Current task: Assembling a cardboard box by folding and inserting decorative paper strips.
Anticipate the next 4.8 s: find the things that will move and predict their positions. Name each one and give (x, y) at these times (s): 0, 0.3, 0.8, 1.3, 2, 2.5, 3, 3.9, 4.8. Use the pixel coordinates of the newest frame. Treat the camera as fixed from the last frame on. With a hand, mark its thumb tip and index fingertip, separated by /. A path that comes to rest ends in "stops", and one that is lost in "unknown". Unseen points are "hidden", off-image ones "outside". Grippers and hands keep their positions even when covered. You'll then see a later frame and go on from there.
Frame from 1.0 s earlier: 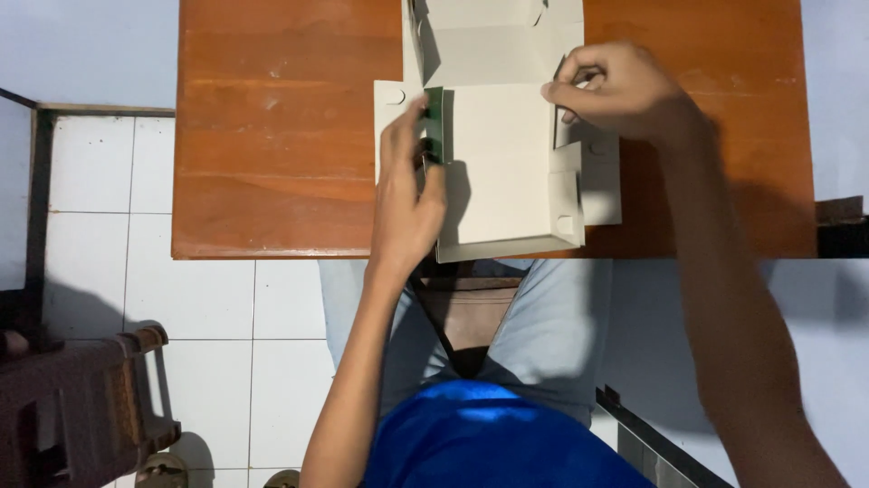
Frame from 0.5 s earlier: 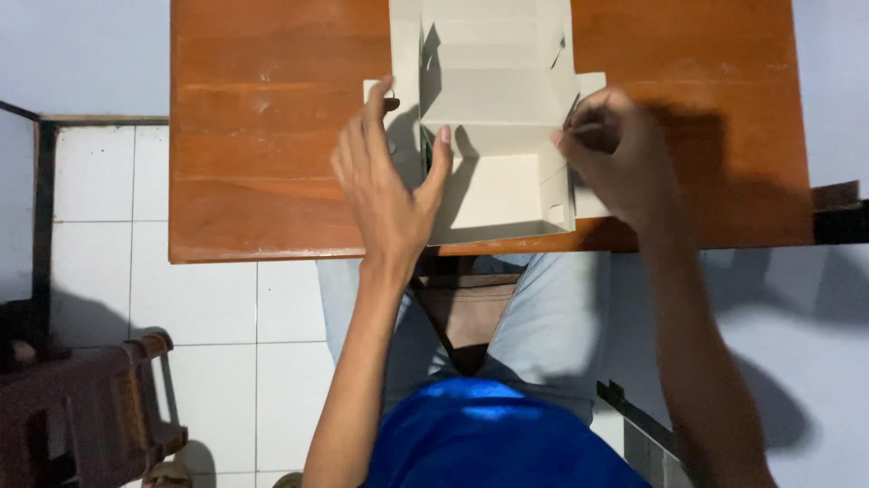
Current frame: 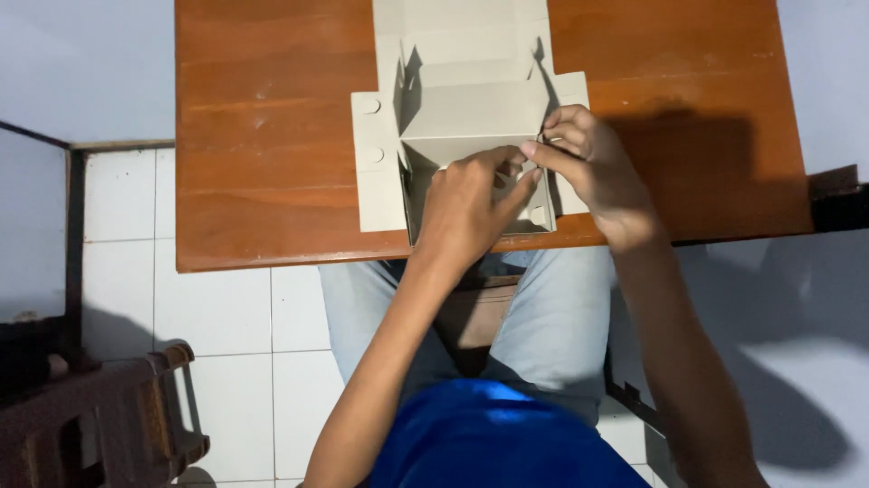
folded cardboard clamshell box: (474, 137) (472, 134) (469, 136) (469, 135) (476, 137) (501, 191) (497, 199) (503, 201) (499, 211)
left hand: (535, 182)/(522, 163) (523, 171)/(516, 166) (522, 168)/(511, 169) (526, 171)/(516, 167) (540, 186)/(537, 173) (501, 156)/(519, 95) (512, 140)/(501, 141) (492, 130)/(509, 133) (523, 152)/(505, 137)
right hand: (520, 142)/(540, 124) (536, 139)/(544, 133) (544, 146)/(540, 162) (549, 146)/(539, 156) (545, 185)/(560, 154) (563, 136)/(544, 111) (534, 142)/(537, 128) (540, 140)/(548, 131) (536, 142)/(544, 139)

